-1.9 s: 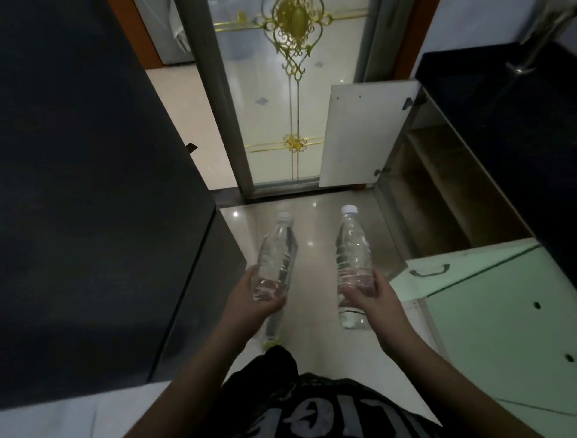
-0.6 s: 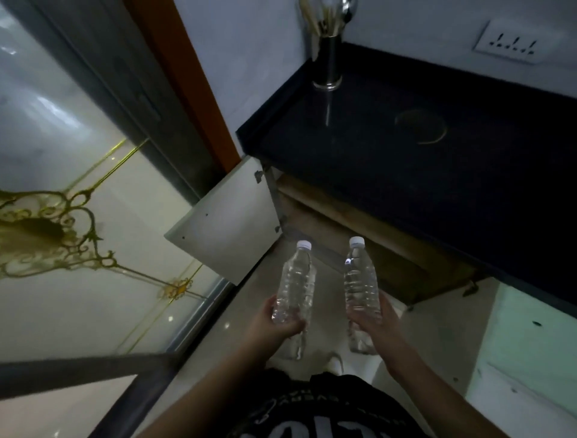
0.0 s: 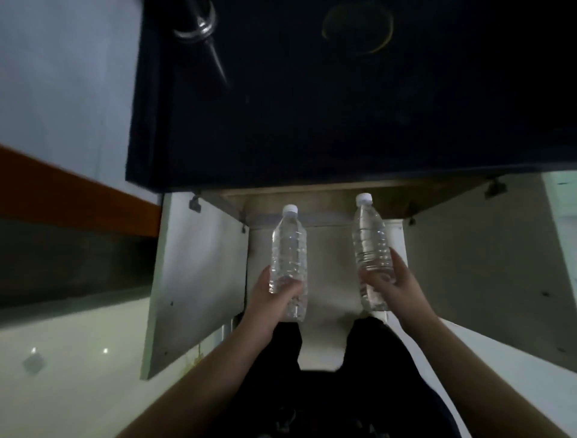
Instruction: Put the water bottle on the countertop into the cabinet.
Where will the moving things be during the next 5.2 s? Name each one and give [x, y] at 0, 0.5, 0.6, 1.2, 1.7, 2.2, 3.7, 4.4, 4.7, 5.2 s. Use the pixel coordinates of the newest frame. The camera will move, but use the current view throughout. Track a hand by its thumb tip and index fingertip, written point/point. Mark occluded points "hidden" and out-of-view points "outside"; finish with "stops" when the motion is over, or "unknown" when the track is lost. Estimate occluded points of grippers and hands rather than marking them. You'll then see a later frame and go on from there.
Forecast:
clear plastic water bottle: [289, 262] [287, 214] [289, 208] [287, 173] [295, 144] [294, 159] hidden hidden hidden hidden
clear plastic water bottle: [372, 253] [338, 217] [338, 211] [325, 175] [319, 159] [320, 165] hidden hidden hidden hidden
left hand: [301, 285]/[293, 273] [296, 229]/[288, 220] [297, 222]/[289, 214] [298, 184]/[290, 180] [306, 152]/[291, 138] [301, 176]/[289, 148] [305, 356]/[308, 328] outside outside outside
right hand: [359, 273]/[371, 251] [325, 230]/[346, 215] [325, 224]/[345, 212] [314, 191]/[330, 177] [307, 171]/[319, 159] [311, 186]/[327, 167] [402, 399]/[404, 373] outside outside outside

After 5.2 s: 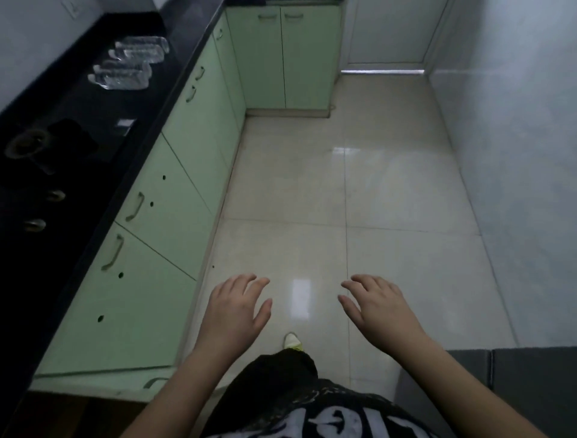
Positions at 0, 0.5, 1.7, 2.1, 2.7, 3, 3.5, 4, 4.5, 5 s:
clear plastic water bottle: [119, 81] [119, 81] [119, 81] [119, 81] [119, 81] [119, 81] [116, 79] [115, 91] [115, 87] [130, 76]
clear plastic water bottle: [124, 70] [124, 70] [124, 70] [124, 70] [124, 70] [124, 70] [121, 69] [121, 71] [126, 69] [148, 56]
left hand: [265, 302]/[261, 290] [303, 183]/[298, 180] [198, 64]/[195, 74] [192, 58]/[185, 61] [152, 59]/[142, 61] [134, 63]/[113, 62] [131, 68]/[99, 70] [131, 87]/[101, 83] [127, 82]/[99, 78] [132, 62]/[116, 68]
right hand: [344, 297]/[348, 292] [365, 194]/[368, 197] [237, 69]/[235, 68] [217, 42]/[217, 44] [169, 37]/[167, 39] [141, 46]/[136, 47] [126, 65]/[114, 58] [132, 70]/[115, 56] [135, 67]/[118, 54] [150, 48]/[140, 45]

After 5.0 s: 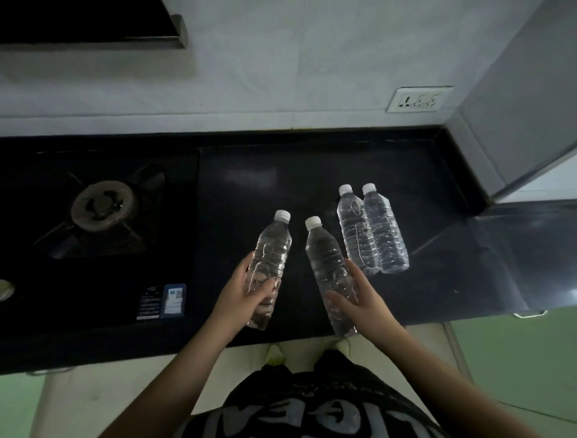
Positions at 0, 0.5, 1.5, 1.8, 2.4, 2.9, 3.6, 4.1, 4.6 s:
clear plastic water bottle: [268, 269] [306, 303] outside outside hidden hidden hidden hidden outside
clear plastic water bottle: [330, 275] [394, 307] outside outside outside hidden hidden outside outside
left hand: [274, 280]/[260, 250] [332, 338]/[310, 303] outside unknown
right hand: [326, 293]/[339, 259] [408, 345]/[399, 300] outside outside unknown

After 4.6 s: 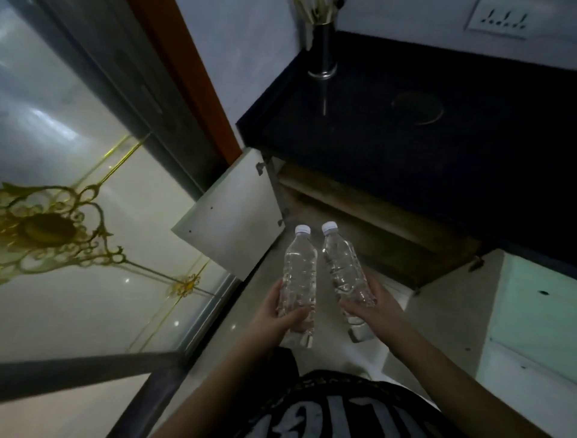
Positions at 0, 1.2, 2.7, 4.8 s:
clear plastic water bottle: [299, 287] [330, 224] [351, 189] [359, 179]
clear plastic water bottle: [347, 282] [351, 231] [369, 203] [372, 189]
left hand: [310, 313]/[298, 280] [330, 231]/[331, 222] [349, 207]/[350, 197] [327, 184]/[327, 185]
right hand: [340, 301]/[351, 271] [338, 241]/[358, 234] [355, 218]/[375, 213] [363, 200]/[370, 203]

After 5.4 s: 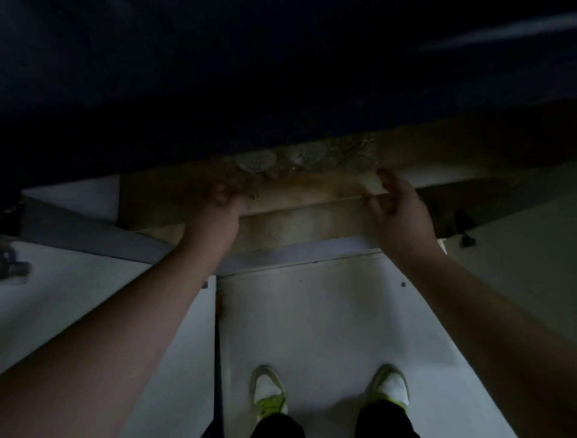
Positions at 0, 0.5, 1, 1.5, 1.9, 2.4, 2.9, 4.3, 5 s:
left hand: [236, 193]/[231, 186] outside/[278, 399] unknown
right hand: [366, 194]/[378, 166] outside unknown

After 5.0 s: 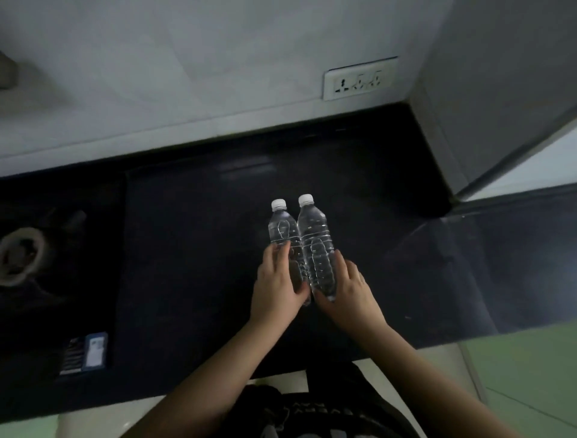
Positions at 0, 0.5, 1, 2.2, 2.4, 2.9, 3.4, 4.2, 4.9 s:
clear plastic water bottle: [288, 248] [271, 242] [262, 252] outside outside outside outside outside outside
clear plastic water bottle: [317, 246] [323, 233] [324, 233] outside outside outside outside outside outside
left hand: [310, 281]/[288, 241] [284, 272]/[252, 234] [274, 259]/[250, 239] outside outside outside outside outside outside
right hand: [313, 289]/[337, 247] [331, 261]/[347, 222] [322, 251]/[337, 227] outside outside outside outside outside outside

